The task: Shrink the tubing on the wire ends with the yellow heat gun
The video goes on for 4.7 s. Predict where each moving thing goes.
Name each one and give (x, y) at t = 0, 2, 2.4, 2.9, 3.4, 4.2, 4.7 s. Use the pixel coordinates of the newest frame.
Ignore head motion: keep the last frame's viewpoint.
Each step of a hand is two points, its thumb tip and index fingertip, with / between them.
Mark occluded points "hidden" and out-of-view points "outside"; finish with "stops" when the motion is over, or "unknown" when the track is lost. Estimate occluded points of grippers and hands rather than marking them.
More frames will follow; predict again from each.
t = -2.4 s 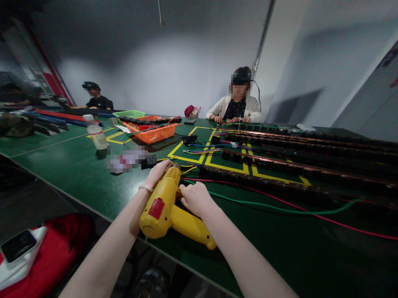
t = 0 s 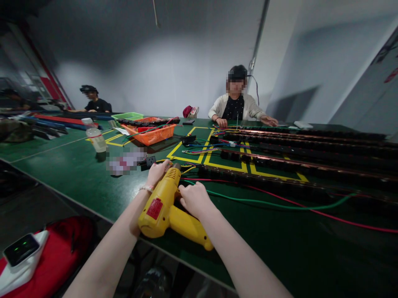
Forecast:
yellow heat gun: (163, 206) (160, 206) (168, 209) (178, 213) (170, 209) (164, 208) (184, 213)
short green wire lead: (185, 166) (183, 166) (175, 165) (178, 166) (177, 165) (185, 167) (178, 166)
right hand: (178, 200)/(182, 192) (175, 200)/(179, 192) (181, 202)/(185, 194) (191, 204)/(196, 197) (184, 202)/(188, 194) (178, 201)/(182, 193) (195, 203)/(199, 195)

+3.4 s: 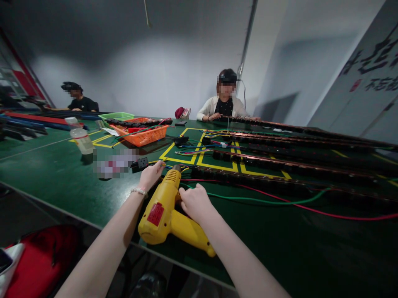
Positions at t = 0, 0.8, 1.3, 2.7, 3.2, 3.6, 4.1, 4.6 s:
yellow heat gun: (164, 210) (158, 210) (178, 214) (166, 212) (177, 215) (177, 215) (161, 211) (155, 207)
right hand: (178, 203)/(182, 195) (172, 202)/(175, 194) (189, 204)/(193, 195) (178, 202)/(182, 194) (188, 205)/(192, 197) (187, 205)/(192, 197) (173, 201)/(177, 193) (168, 198)/(172, 191)

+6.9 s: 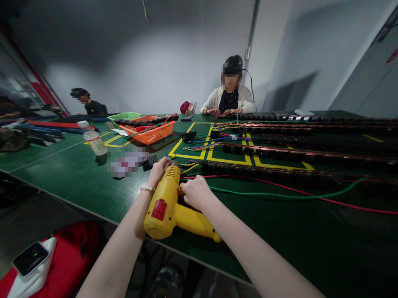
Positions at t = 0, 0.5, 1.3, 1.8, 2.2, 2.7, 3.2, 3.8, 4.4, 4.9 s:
yellow heat gun: (166, 206) (180, 208) (184, 209) (167, 206) (173, 206) (180, 207) (193, 208) (174, 208) (173, 207) (189, 209)
short green wire lead: (184, 164) (177, 163) (177, 164) (184, 164) (185, 164) (177, 162) (179, 163) (174, 161) (174, 162) (176, 164)
right hand: (180, 197)/(183, 189) (193, 199)/(196, 191) (197, 200)/(200, 192) (180, 197)/(183, 189) unknown

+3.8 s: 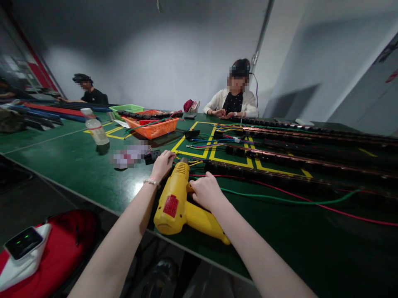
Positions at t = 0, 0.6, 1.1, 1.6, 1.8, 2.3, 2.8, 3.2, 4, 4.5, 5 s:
yellow heat gun: (176, 203) (174, 202) (190, 205) (206, 216) (209, 222) (210, 228) (207, 225) (170, 211) (173, 206) (188, 209) (195, 211)
short green wire lead: (178, 157) (178, 158) (181, 160) (186, 161) (191, 163) (191, 163) (191, 163) hidden hidden hidden hidden
short blue wire lead: hidden hidden hidden hidden hidden hidden (182, 167) (183, 162) (187, 162) (181, 159) (182, 160)
left hand: (174, 156)/(176, 158) (174, 157)/(176, 159) (173, 157)/(176, 158) (175, 159)/(181, 161) (178, 164)/(185, 166) (185, 167)/(184, 164) (181, 158)/(178, 157) (176, 153)/(175, 153) stops
right hand: (188, 194)/(192, 187) (187, 194)/(191, 187) (201, 196)/(206, 191) (222, 202)/(222, 201) (226, 207)/(224, 207) (227, 209)/(225, 208) (222, 207)/(221, 206) (182, 197)/(188, 190) (184, 196)/(190, 189) (199, 198)/(205, 193) (205, 199)/(210, 194)

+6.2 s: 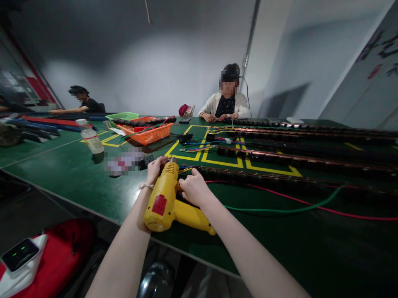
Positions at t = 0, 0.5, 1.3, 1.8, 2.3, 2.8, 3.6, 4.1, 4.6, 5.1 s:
yellow heat gun: (166, 201) (174, 206) (180, 212) (168, 205) (163, 202) (175, 208) (181, 211) (165, 205) (162, 202) (173, 207)
short blue wire lead: (180, 165) (174, 162) (175, 164) (180, 165) (177, 163) (173, 162) (174, 162) (179, 166) (176, 164) (172, 161)
right hand: (178, 193)/(182, 185) (187, 198)/(191, 190) (191, 204)/(195, 195) (178, 197)/(182, 189) (175, 194)/(178, 185) (185, 198)/(189, 190) (192, 200)/(196, 193) (176, 196)/(179, 188) (175, 194)/(179, 186) (185, 199)/(189, 191)

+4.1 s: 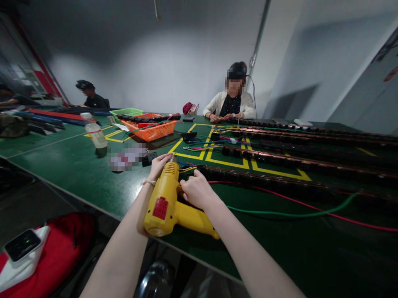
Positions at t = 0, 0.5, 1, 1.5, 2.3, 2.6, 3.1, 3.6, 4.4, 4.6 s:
yellow heat gun: (167, 204) (165, 201) (175, 207) (183, 209) (165, 203) (165, 203) (174, 207) (182, 210) (164, 203) (164, 202)
short blue wire lead: (183, 165) (179, 162) (176, 159) (178, 162) (183, 165) (183, 165) (176, 161) (178, 161) (182, 164) (182, 164)
right hand: (179, 195)/(183, 187) (179, 193)/(182, 185) (189, 198)/(192, 190) (196, 199)/(200, 192) (179, 195)/(182, 187) (180, 195)/(183, 187) (188, 199)/(192, 191) (195, 201)/(199, 194) (178, 194)/(182, 186) (178, 194)/(182, 186)

